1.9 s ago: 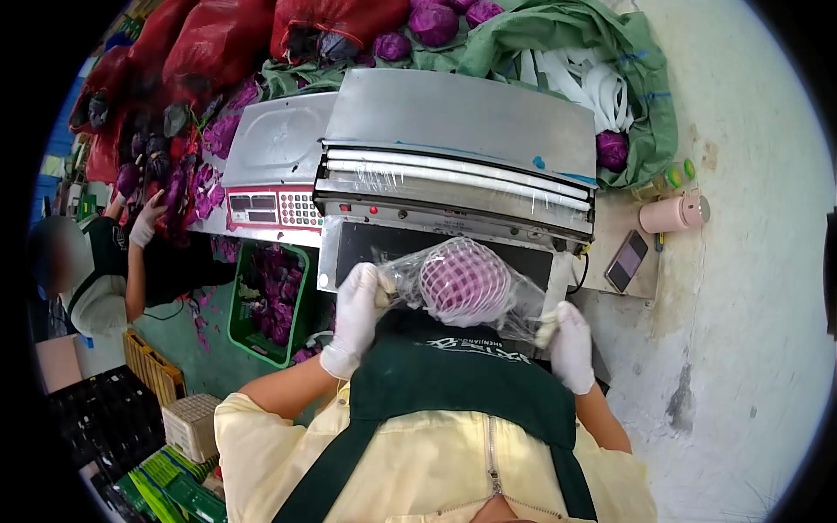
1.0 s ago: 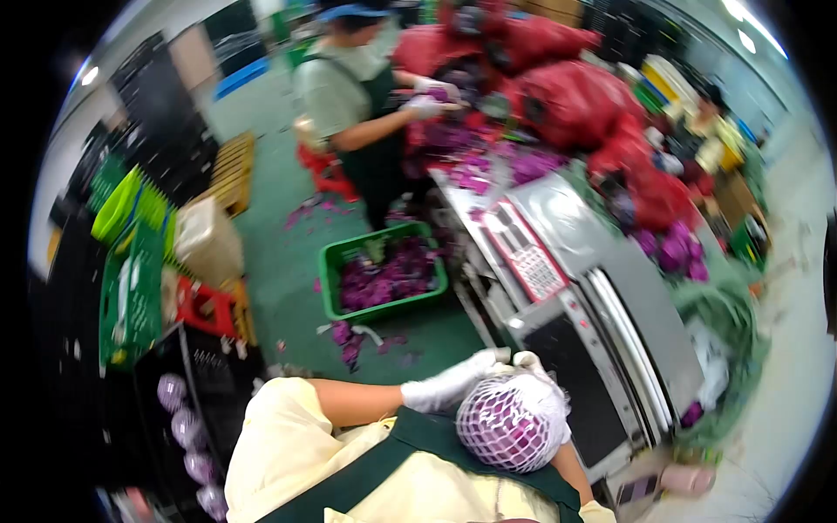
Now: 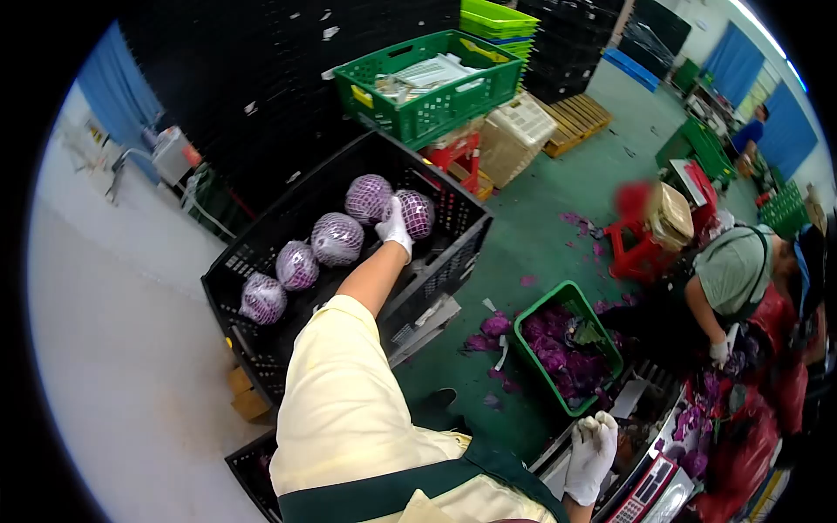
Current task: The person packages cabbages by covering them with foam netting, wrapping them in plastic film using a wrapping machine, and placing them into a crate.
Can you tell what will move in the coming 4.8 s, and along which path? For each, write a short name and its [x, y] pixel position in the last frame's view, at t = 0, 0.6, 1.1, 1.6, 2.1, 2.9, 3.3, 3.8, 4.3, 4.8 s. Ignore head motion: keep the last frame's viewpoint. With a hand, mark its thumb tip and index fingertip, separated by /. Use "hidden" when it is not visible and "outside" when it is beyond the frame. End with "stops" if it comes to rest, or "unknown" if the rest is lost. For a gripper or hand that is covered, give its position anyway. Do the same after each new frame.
left hand: [396, 197]/[388, 217] [658, 373]/[659, 360] outside outside outside outside outside unknown
right hand: [606, 426]/[603, 415] outside outside outside outside outside outside unknown

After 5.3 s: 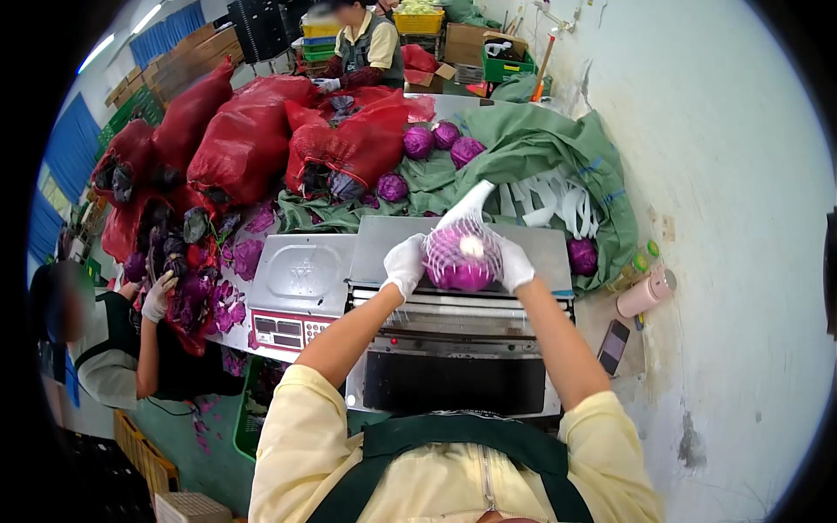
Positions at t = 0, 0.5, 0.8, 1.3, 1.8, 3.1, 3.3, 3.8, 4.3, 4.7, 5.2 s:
large red cabbage: [462, 259] [451, 366] [454, 400] [484, 384] [479, 248] [475, 252] [475, 252] [481, 255] [478, 386] [479, 392] [488, 428]
white foam net sleeve: [463, 237] [458, 346] [464, 381] [482, 376] [481, 251] [474, 250] [474, 250] [481, 254] [478, 386] [479, 392] [488, 428]
clear plastic film sheet: hidden hidden hidden hidden hidden [473, 306] [484, 242] [478, 271] [473, 379] [472, 391] [480, 427]
left hand: [425, 246]/[423, 246] [410, 294]/[450, 308] [423, 321]/[456, 331] [395, 304]/[418, 303] [454, 206]/[465, 201] [396, 300]/[401, 304] [414, 242]/[415, 199] [467, 231]/[469, 229] [446, 359]/[475, 375] [407, 397]/[418, 404] [441, 427]/[447, 433]
right hand: [489, 234]/[474, 229] [527, 294]/[507, 302] [502, 353]/[480, 364] [524, 332]/[484, 338] [514, 204]/[490, 206] [561, 310]/[563, 312] [572, 212]/[567, 204] [503, 270]/[493, 234] [509, 373]/[489, 393] [537, 407]/[527, 402] [519, 433]/[516, 428]

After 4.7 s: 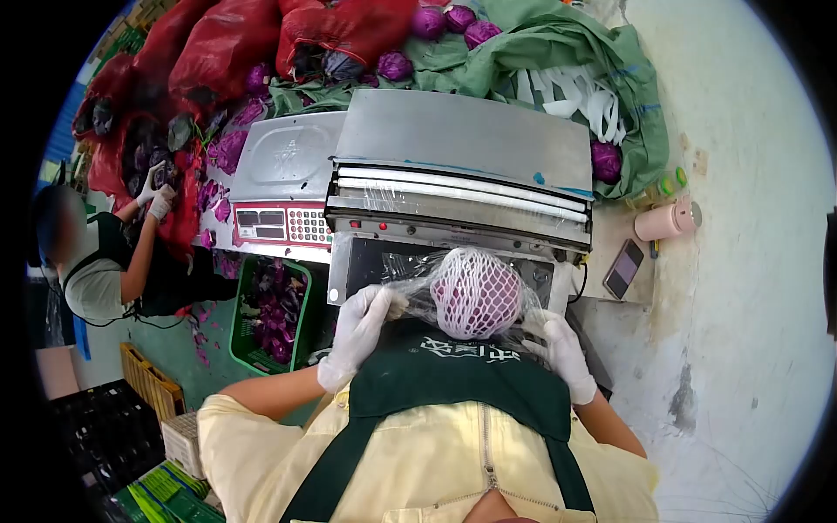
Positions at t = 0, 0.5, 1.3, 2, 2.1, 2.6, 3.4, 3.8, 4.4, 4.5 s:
large red cabbage: [476, 294] [482, 336] [331, 413] outside outside outside hidden hidden hidden hidden
white foam net sleeve: [476, 294] [482, 336] [330, 415] outside outside outside hidden hidden hidden hidden
red cabbage: [229, 150] [229, 150] [229, 150] [229, 150] [229, 150] [229, 150] [229, 150] [236, 149] [252, 137] [268, 143]
clear plastic film sheet: [468, 292] [474, 333] [335, 394] outside outside outside hidden hidden hidden hidden
left hand: [390, 293]/[403, 303] [431, 330]/[437, 337] [290, 487]/[275, 442] outside outside outside [232, 216]/[235, 210] [232, 136]/[216, 150] [257, 143]/[220, 134] [278, 154]/[234, 139]
right hand: [541, 321]/[529, 313] [515, 345]/[512, 339] [298, 408]/[290, 404] outside/[268, 522] outside/[266, 520] [265, 488]/[270, 485] [529, 330]/[517, 329] [476, 293]/[468, 292] [434, 265]/[428, 262] [450, 267]/[442, 264]

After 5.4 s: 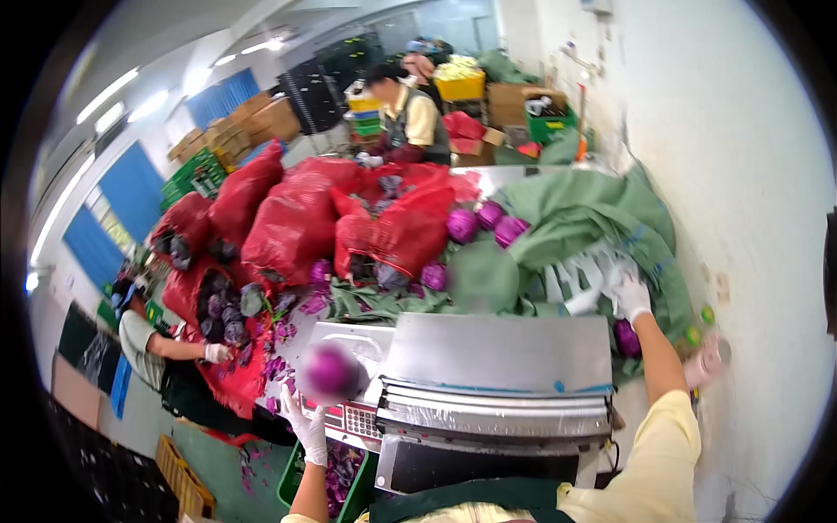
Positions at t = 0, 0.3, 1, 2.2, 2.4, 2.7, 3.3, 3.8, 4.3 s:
red cabbage: [332, 373] [332, 373] [332, 373] [332, 373] [332, 373] [331, 388] [328, 455] [430, 428] [502, 360]
white foam net sleeve: [595, 293] [569, 303] [489, 497] [312, 384] [326, 353] [317, 378] [316, 452] [424, 432] [500, 363]
left hand: [321, 403]/[283, 386] [343, 396]/[338, 382] [424, 441]/[424, 434] [287, 373]/[289, 372] [300, 366]/[298, 369] [305, 380]/[311, 374] [283, 411]/[301, 410] [360, 389]/[402, 385] [484, 335]/[486, 324]
right hand: [617, 295]/[611, 286] [563, 284]/[560, 273] [445, 454]/[455, 452] [340, 376]/[354, 372] [345, 333]/[350, 336] [330, 354]/[324, 356] [339, 418]/[340, 420] [474, 384]/[451, 369] [524, 324]/[509, 320]

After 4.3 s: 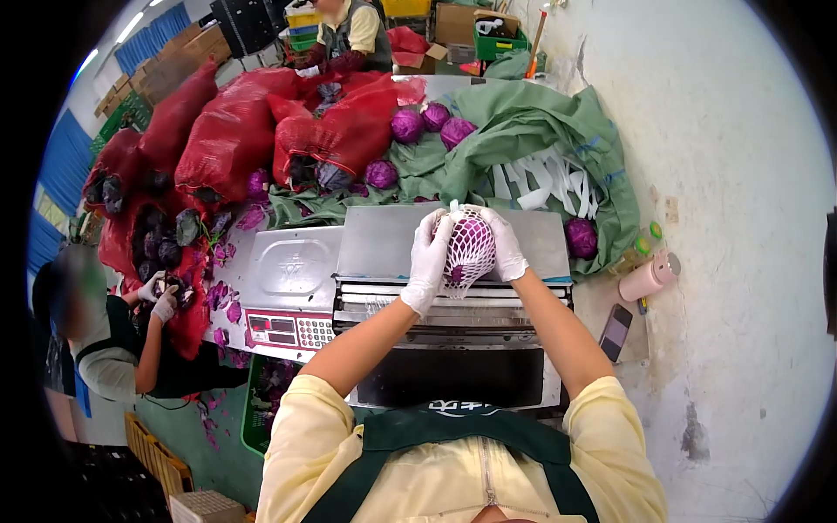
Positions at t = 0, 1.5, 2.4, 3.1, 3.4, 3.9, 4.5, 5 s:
red cabbage: [463, 246] [453, 241] [472, 382] [473, 427] [477, 452] outside outside outside
white foam net sleeve: [463, 248] [453, 241] [472, 382] [473, 427] [477, 452] outside outside outside
clear plastic film sheet: hidden [465, 239] [467, 372] [473, 427] [477, 451] [366, 521] outside outside
left hand: [446, 218]/[444, 210] [422, 289]/[439, 210] [429, 388]/[439, 384] [452, 428]/[456, 426] [464, 436]/[471, 428] outside/[322, 509] outside outside
right hand: [485, 209]/[469, 206] [514, 217]/[502, 200] [518, 393]/[494, 395] [495, 419]/[487, 424] [481, 424]/[470, 415] [351, 494]/[340, 490] outside outside

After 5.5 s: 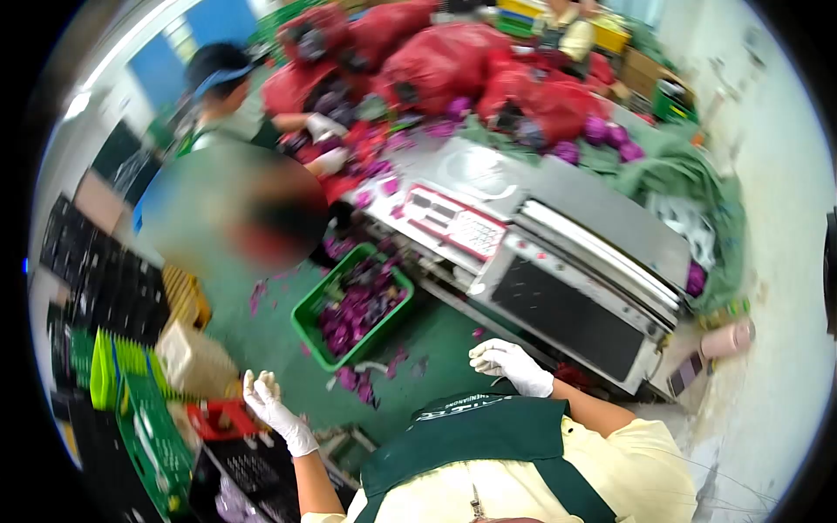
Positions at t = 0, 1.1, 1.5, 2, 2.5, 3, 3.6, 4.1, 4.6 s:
small red cabbage: [459, 109] [459, 109] [453, 110] [446, 111] [492, 146] [505, 153] [518, 152] [506, 163] [503, 160]
left hand: [257, 382]/[251, 373] [568, 149]/[571, 138] [488, 90]/[486, 81] [459, 105]/[438, 104] [499, 132]/[493, 140] [501, 135]/[493, 127] [523, 164]/[513, 132] [505, 183]/[491, 142] [446, 107]/[420, 91]
right hand: [488, 355]/[476, 355] [623, 397]/[602, 402] [625, 393]/[605, 396] [626, 391]/[606, 396] [628, 389]/[606, 396] [624, 386]/[604, 398] stops

